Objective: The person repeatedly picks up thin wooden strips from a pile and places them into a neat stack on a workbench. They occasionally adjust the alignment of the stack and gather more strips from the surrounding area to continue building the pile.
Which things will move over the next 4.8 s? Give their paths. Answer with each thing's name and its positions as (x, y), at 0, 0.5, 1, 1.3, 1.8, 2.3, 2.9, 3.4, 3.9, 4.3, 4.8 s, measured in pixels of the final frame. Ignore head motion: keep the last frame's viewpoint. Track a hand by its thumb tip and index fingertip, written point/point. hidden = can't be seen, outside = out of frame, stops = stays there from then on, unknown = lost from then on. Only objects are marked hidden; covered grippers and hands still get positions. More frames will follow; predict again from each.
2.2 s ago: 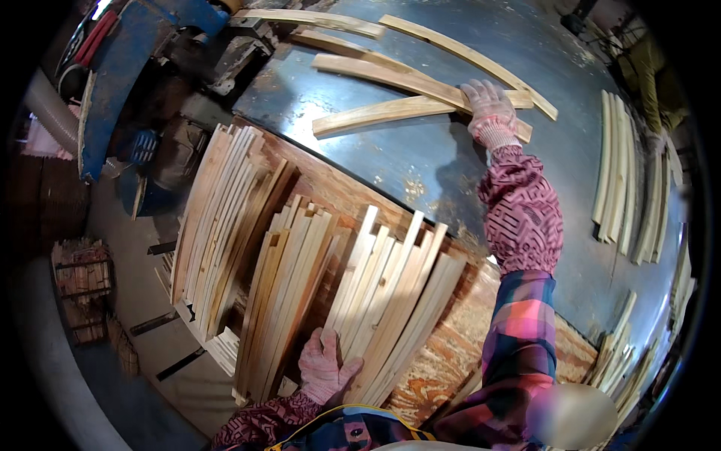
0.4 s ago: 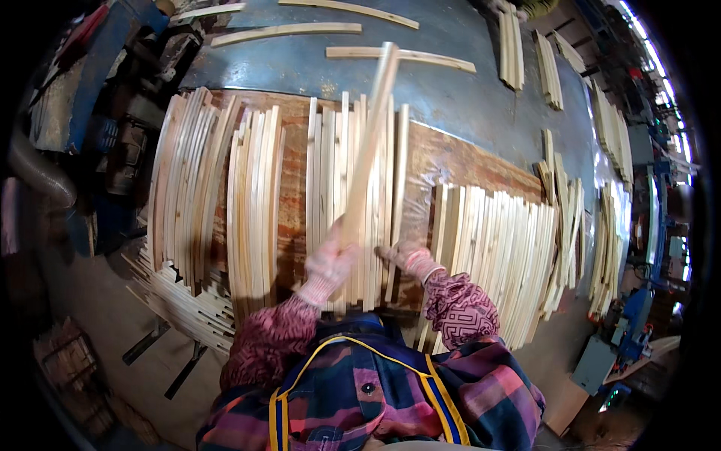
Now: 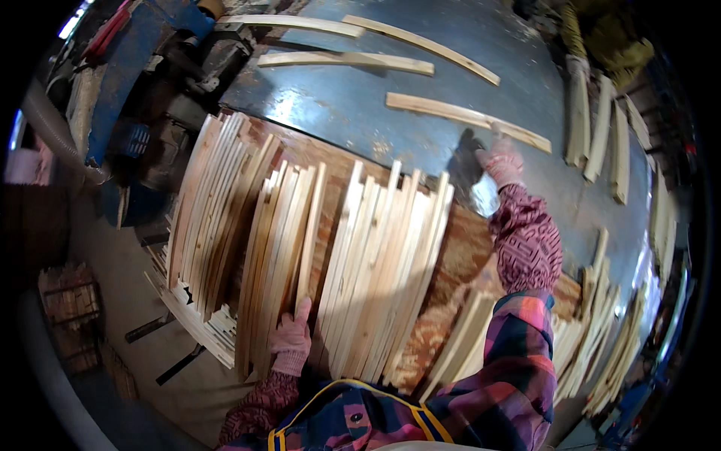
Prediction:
handful of pale wooden strips: (467, 116) (390, 56) (454, 113) (444, 246) (407, 279) (315, 247) (346, 231) stops
pair of pale wooden strips: hidden hidden hidden hidden hidden hidden (374, 41) (431, 70) (447, 258) (393, 249) (326, 242)
left hand: (306, 328)/(302, 301) (313, 322)/(300, 314) (338, 301)/(333, 283) (442, 304)/(422, 259) (386, 317)/(374, 289) (312, 326)/(291, 299) (325, 334)/(301, 313) (333, 304)/(308, 281) (430, 272)/(427, 254) (378, 311)/(382, 304) (308, 338)/(293, 316)
right hand: (483, 149)/(496, 126) (402, 73)/(400, 51) (474, 143)/(471, 146) (455, 263)/(446, 261) (405, 300)/(404, 300) (552, 355)/(556, 352) (452, 112)/(468, 79) (479, 126)/(485, 104) (442, 286)/(434, 290) (417, 324)/(446, 314) (466, 187)/(485, 172)

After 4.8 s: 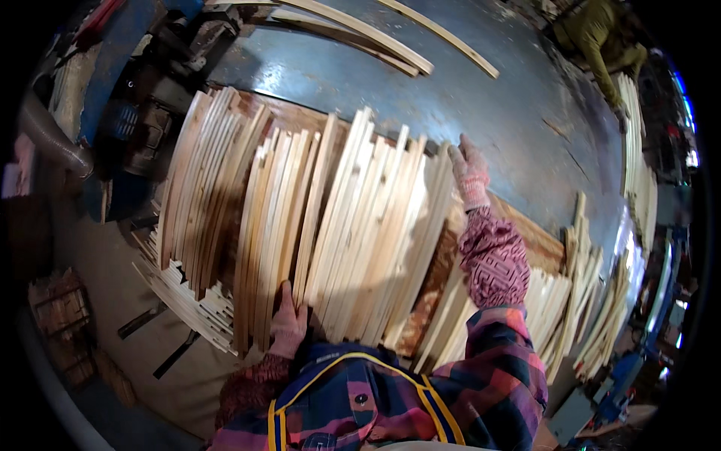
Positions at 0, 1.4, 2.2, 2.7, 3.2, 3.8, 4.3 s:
pair of pale wooden strips: (315, 209) (302, 230) (302, 230) (302, 230) (302, 230) (302, 230) hidden
bunch of long wooden strips: (355, 32) (409, 251) (384, 193) (465, 263) (455, 283) (463, 278) (396, 246)
left hand: (304, 307)/(287, 287) (396, 270)/(377, 238) (367, 284)/(372, 273) (319, 290)/(310, 260) (324, 271)/(312, 241) (330, 297)/(318, 271) (306, 251)/(300, 238)
right hand: (449, 149)/(465, 136) (381, 290)/(385, 284) (400, 151)/(408, 138) (456, 304)/(445, 292) (450, 313)/(437, 299) (449, 315)/(444, 300) (378, 305)/(378, 292)

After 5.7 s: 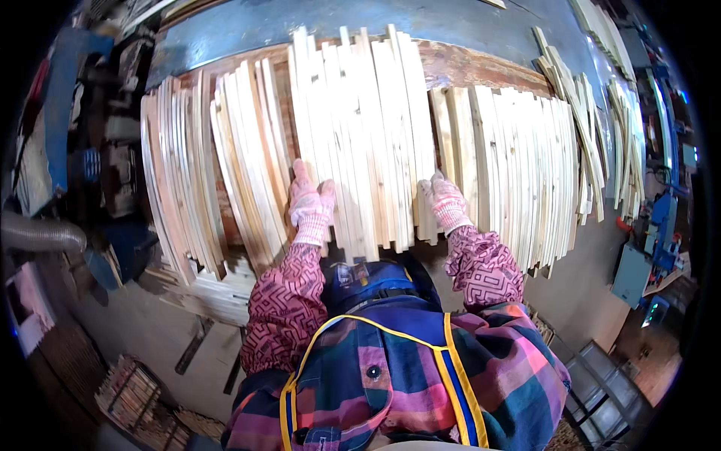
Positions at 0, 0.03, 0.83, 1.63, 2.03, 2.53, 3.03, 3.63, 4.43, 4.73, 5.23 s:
wide stack of pale wooden strips: (363, 141) (363, 138) (361, 134) (377, 19) (383, 170) (383, 189) (379, 192) (372, 219) (409, 220) (532, 217) (531, 190)
left hand: (331, 183)/(294, 162) (333, 183)/(296, 162) (306, 145)/(276, 143) (285, 53)/(286, 35) (300, 149)/(298, 137) (321, 188)/(311, 179) (337, 225)/(310, 214) (351, 274)/(329, 252) (335, 260)/(343, 247) (458, 254)/(445, 217) (514, 233)/(481, 200)
right hand: (424, 179)/(436, 178) (426, 174)/(438, 173) (396, 104)/(431, 104) (481, 39)/(474, 26) (460, 163)/(465, 146) (454, 199)/(449, 173) (428, 193)/(447, 171) (412, 234)/(440, 213) (447, 253)/(475, 213) (539, 241)/(549, 212) (549, 189)/(559, 177)

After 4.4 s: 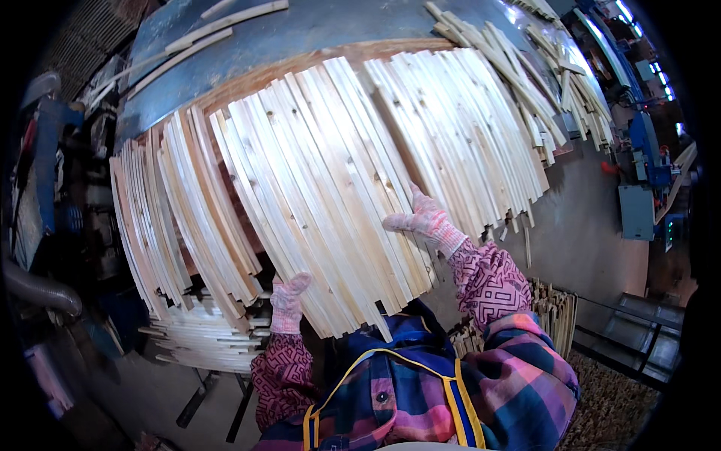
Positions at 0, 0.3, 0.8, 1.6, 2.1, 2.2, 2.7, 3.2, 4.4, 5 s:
wide stack of pale wooden strips: (321, 192) (456, 141) (468, 137) (458, 123) stops
bundle of tan wooden strips: hidden hidden (242, 191) (214, 200) (207, 231) (220, 232) (290, 219) (212, 269) (121, 192) (315, 104)
reddish-edged wooden strip: hidden hidden hidden hidden hidden hidden (297, 183) (257, 133) hidden hidden
left hand: (287, 270)/(296, 259) (399, 220)/(372, 187) (468, 187)/(419, 169) (232, 252)/(183, 253) (227, 277)/(239, 259) (248, 273)/(263, 254) (304, 244)/(309, 233) (262, 318)/(260, 293) (188, 227)/(155, 218) (329, 205)/(271, 175)
right hand: (387, 223)/(412, 179) (492, 177)/(497, 151) (498, 139)/(506, 127) (510, 145)/(525, 125) (360, 213)/(363, 171) (332, 224)/(331, 179) (297, 195)/(294, 189) (266, 99)/(259, 92) (345, 263)/(332, 245) (461, 279)/(449, 260)

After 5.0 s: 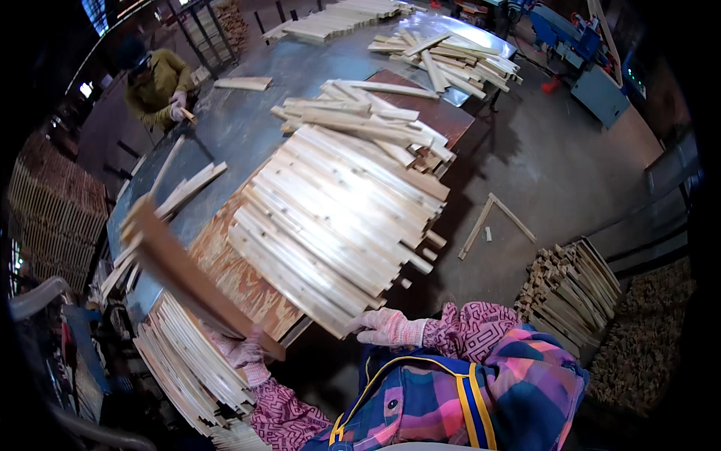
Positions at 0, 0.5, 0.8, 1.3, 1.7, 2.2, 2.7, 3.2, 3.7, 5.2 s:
bundle of tan wooden strips: (197, 282) (517, 214) (525, 183) (546, 121) (533, 80) (503, 44) (478, 37) (470, 31) stops
loose pile of wooden strips: (434, 62) (434, 62) (434, 62) (434, 62) (434, 62) (427, 59) (423, 62) (419, 73) stops
left hand: (248, 327)/(201, 326) (480, 227)/(486, 206) (515, 206)/(523, 197) (514, 116)/(509, 101) (493, 75)/(484, 69) (481, 58)/(478, 61) (461, 63)/(456, 59) (430, 80)/(412, 75) (435, 86)/(414, 86) (445, 94)/(425, 89)
right hand: (362, 339)/(350, 327) (498, 242)/(498, 222) (525, 235)/(528, 202) (543, 154)/(552, 149) (541, 100)/(546, 93) (512, 62)/(511, 55) (478, 55)/(481, 47) (445, 66)/(438, 62) (451, 63)/(448, 53) (438, 64)/(433, 60)

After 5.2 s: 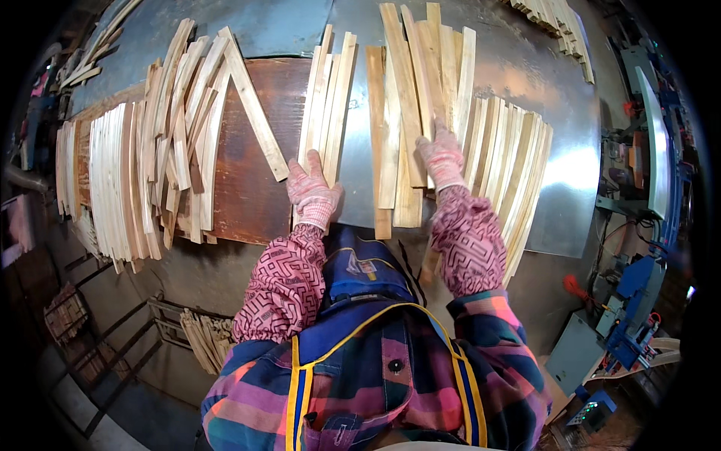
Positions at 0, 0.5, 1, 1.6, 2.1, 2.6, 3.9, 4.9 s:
loose pile of wooden strips: (419, 107) (427, 108) (433, 98) (424, 113) (428, 105) (428, 105) (430, 103) (441, 90)
narrow stack of wooden strips: (324, 113) (323, 134) (323, 134) (312, 137) (316, 138) (325, 125) (327, 131) (330, 135)
few pale and pinkish wooden strips: hidden (393, 104) (393, 132) (290, 130) (297, 131) stops
pair of tan wooden strips: hidden hidden hidden (383, 140) (369, 137) (362, 129) (356, 127) hidden
left hand: (338, 185)/(314, 151) (394, 191)/(376, 156) (389, 203)/(389, 192) (296, 213)/(279, 188) (307, 219)/(286, 189) (371, 198)/(353, 160) (408, 174)/(396, 142) (378, 197)/(371, 169)
right hand: (418, 142)/(433, 127) (419, 158)/(443, 132) (427, 156)/(445, 139) (398, 188)/(425, 161) (359, 215)/(392, 178) (387, 151)/(385, 140) (451, 140)/(468, 129) (426, 143)/(450, 115)

